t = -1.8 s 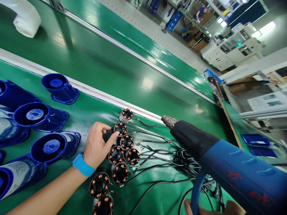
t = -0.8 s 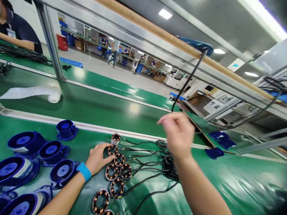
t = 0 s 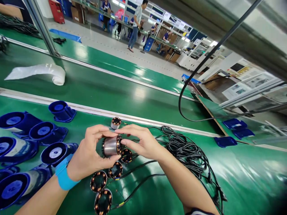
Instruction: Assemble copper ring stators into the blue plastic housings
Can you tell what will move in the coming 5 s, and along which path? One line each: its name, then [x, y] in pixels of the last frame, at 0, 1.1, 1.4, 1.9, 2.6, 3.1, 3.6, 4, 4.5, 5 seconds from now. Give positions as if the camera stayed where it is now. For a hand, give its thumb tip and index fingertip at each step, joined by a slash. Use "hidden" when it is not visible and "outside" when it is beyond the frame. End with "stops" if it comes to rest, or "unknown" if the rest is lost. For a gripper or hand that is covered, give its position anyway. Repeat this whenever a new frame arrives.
copper ring stator with cord: [112, 146] [119, 154] [118, 156] [120, 157] [117, 158] [115, 158] [108, 136] [106, 132] stops
copper ring stator with cord: [103, 202] [103, 202] [103, 202] [103, 202] [103, 202] [103, 202] [103, 202] [103, 202] [104, 206] [104, 211]
left hand: [116, 154]/[106, 131] [117, 159]/[121, 154] [115, 162]/[123, 159] [117, 165]/[124, 160] [115, 163]/[123, 161] [119, 167]/[104, 139] [110, 141]/[106, 121] [105, 166]/[105, 157] outside outside
right hand: [122, 143]/[115, 132] [127, 161]/[128, 155] [129, 160]/[126, 160] [127, 164]/[128, 156] [126, 164]/[121, 160] [123, 174]/[124, 139] [115, 137]/[114, 129] [135, 170]/[132, 169] [121, 210]/[119, 211] [129, 202]/[124, 201]

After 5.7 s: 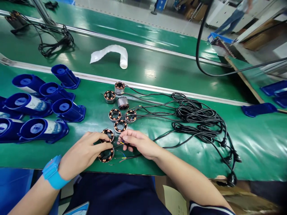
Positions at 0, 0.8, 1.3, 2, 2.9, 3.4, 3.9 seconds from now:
copper ring stator with cord: [115, 115] [115, 115] [115, 115] [114, 117] [111, 119] stops
copper ring stator with cord: [131, 115] [131, 115] [131, 115] [131, 115] [126, 115] [122, 121] [122, 121]
copper ring stator with cord: [120, 126] [121, 126] [120, 130] [117, 132] stops
left hand: [101, 145]/[112, 147] [116, 131]/[127, 133] [117, 136]/[128, 139] [109, 122]/[120, 124] [129, 121]/[132, 118] [117, 107]/[126, 108] [122, 108]/[119, 107]
right hand: [120, 137]/[119, 140] [133, 126]/[128, 131] [139, 120]/[132, 127] [144, 124]/[141, 123] [147, 117]/[147, 117] [137, 112]/[135, 110] [143, 105]/[139, 109]

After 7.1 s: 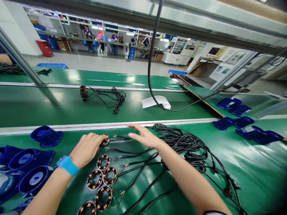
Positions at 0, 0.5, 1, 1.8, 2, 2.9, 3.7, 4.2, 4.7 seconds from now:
copper ring stator with cord: [95, 147] [95, 147] [95, 147] [108, 146] [107, 148] hidden hidden hidden hidden
copper ring stator with cord: [104, 140] [103, 139] [103, 139] [113, 136] [112, 137] hidden hidden hidden hidden
copper ring stator with cord: [104, 162] [104, 162] [104, 162] [114, 155] [114, 156] hidden hidden hidden hidden
copper ring stator with cord: [95, 179] [95, 179] [95, 179] [105, 169] [105, 169] hidden hidden hidden hidden
copper ring stator with cord: [110, 176] [110, 176] [110, 176] [119, 168] [119, 169] hidden hidden hidden hidden
copper ring stator with cord: [104, 198] [104, 198] [104, 198] [110, 187] [111, 186] hidden hidden hidden hidden
bundle of black power cords: [184, 145] [178, 148] [171, 142] [197, 173] [204, 180] outside hidden hidden hidden
pair of copper stators with black cords: [103, 97] [103, 97] [103, 97] [103, 97] [103, 97] [103, 97] [134, 95] [132, 94] [139, 97]
right hand: [130, 135]/[127, 126] [191, 170]/[180, 134] [181, 153]/[172, 133] [211, 191]/[195, 159] [227, 195]/[210, 169] outside [154, 105]/[151, 102] [143, 100]/[147, 95] [152, 98]/[154, 99]

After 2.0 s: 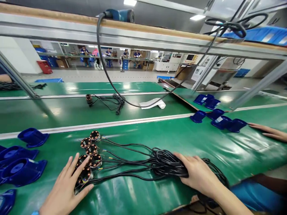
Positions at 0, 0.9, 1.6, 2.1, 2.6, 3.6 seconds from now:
bundle of black power cords: [170, 164] [280, 189] hidden hidden hidden hidden
pair of copper stators with black cords: [105, 101] [105, 101] [118, 103] [122, 103] [131, 105] [145, 119]
left hand: [89, 182]/[87, 158] [166, 139]/[166, 125] [127, 159]/[129, 145] unknown
right hand: [187, 173]/[174, 154] outside [133, 106]/[130, 104] [126, 103]/[130, 98] [134, 101]/[136, 101] [149, 126]/[145, 118]

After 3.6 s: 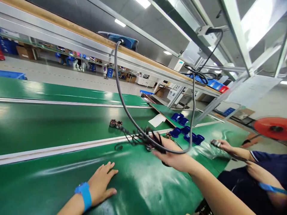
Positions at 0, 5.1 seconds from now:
pair of copper stators with black cords: [132, 134] [128, 175]
left hand: [115, 186]/[117, 171] [60, 208]/[64, 188]
right hand: [154, 152]/[148, 143] [177, 171]/[173, 163]

